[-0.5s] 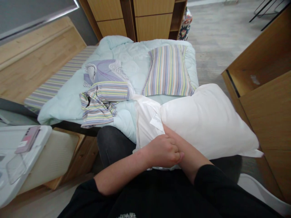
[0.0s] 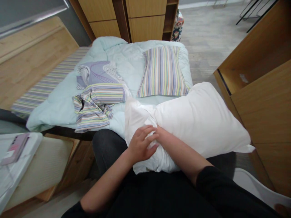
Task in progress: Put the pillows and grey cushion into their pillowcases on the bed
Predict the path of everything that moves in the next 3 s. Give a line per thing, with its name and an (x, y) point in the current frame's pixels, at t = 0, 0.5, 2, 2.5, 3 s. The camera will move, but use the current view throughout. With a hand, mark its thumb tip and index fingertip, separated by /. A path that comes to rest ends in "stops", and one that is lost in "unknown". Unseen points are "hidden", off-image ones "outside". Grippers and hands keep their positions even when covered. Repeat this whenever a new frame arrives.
left hand: (154, 141)/(153, 135) (136, 135)/(134, 134) unknown

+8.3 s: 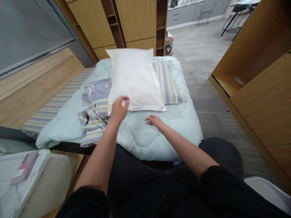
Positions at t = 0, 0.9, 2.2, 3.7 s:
white pillow in white pillowcase: (135, 80) (126, 85) stops
purple wave-patterned pillowcase: (99, 90) (99, 90) (99, 90) (114, 91)
empty striped pillowcase: (94, 120) (96, 121) (85, 124) (89, 103)
left hand: (128, 110)/(128, 109) (105, 114)/(108, 115) (93, 114)/(88, 115) (104, 119)/(106, 118)
right hand: (146, 116)/(147, 119) (171, 129)/(173, 124) stops

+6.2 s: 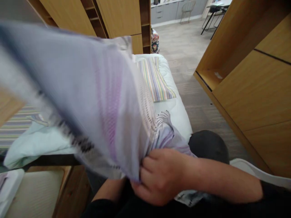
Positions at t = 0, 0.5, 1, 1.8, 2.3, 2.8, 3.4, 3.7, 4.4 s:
purple wave-patterned pillowcase: (95, 103) (108, 159) (141, 128) (133, 131) (124, 131) (124, 129) (129, 131) (126, 132) (133, 129)
grey cushion: hidden hidden hidden (177, 123) (168, 121) (165, 125) (170, 129) (161, 122) (160, 131)
right hand: (137, 178)/(143, 177) (158, 164)/(156, 158) (169, 150)/(170, 149) (184, 129)/(185, 127) (172, 125)/(171, 123) (175, 124)/(171, 124) (173, 132)/(173, 136) (177, 125)/(168, 124) (169, 148)/(166, 150)

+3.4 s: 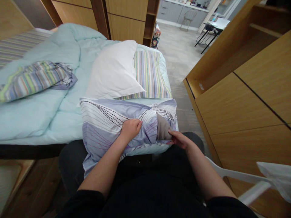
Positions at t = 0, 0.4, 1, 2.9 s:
purple wave-patterned pillowcase: (123, 124) (118, 125) (126, 123) (137, 139)
grey cushion: (163, 127) (157, 119) (147, 126) hidden
left hand: (142, 122)/(138, 126) (135, 122)/(135, 125) (140, 122)/(141, 121) (129, 133)/(129, 128)
right hand: (166, 131)/(164, 134) (175, 124)/(164, 122) (165, 146)/(159, 147) unknown

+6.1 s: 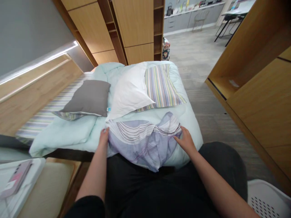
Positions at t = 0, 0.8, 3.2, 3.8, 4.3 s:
purple wave-patterned pillowcase: (145, 140) (152, 150) (161, 132) (157, 140) (156, 138)
left hand: (107, 125)/(104, 126) (108, 147)/(105, 145) (93, 130)/(91, 124) (114, 140)/(110, 133) (139, 130)/(135, 124)
right hand: (173, 136)/(179, 127) (205, 137)/(200, 134) (231, 127)/(229, 113) (206, 148)/(202, 138) (169, 134)/(169, 126)

